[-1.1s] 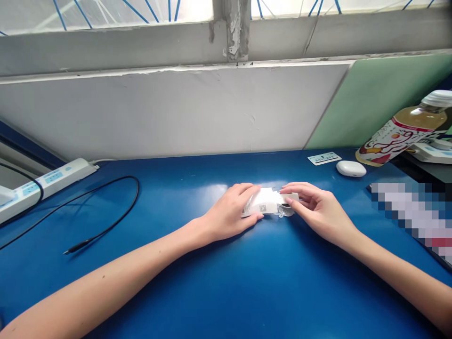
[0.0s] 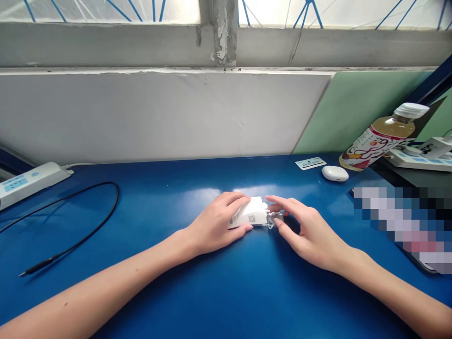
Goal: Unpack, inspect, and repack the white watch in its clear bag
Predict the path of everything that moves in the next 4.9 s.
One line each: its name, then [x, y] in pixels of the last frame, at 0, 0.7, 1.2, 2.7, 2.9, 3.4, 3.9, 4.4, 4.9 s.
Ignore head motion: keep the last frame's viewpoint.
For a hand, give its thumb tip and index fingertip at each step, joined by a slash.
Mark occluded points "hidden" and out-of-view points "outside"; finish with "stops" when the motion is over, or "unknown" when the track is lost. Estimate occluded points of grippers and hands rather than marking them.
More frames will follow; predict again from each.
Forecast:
clear bag with white watch: [254, 212] [256, 211] [257, 212] [254, 213] [253, 213] [254, 213] [257, 212] [265, 208] [262, 225]
left hand: [248, 227]/[253, 202] [250, 226]/[254, 201] [251, 227]/[255, 202] [251, 227]/[254, 203] [250, 228]/[257, 204] [250, 227]/[258, 204] [250, 225]/[257, 202] [245, 222]/[256, 207] [245, 214]/[247, 218]
right hand: [276, 220]/[264, 200] [272, 236]/[258, 200] [282, 214]/[271, 198] [274, 228]/[260, 213] [275, 227]/[258, 213] [273, 223]/[257, 216] [278, 211]/[261, 200] [293, 202]/[288, 199] [274, 201]/[266, 198]

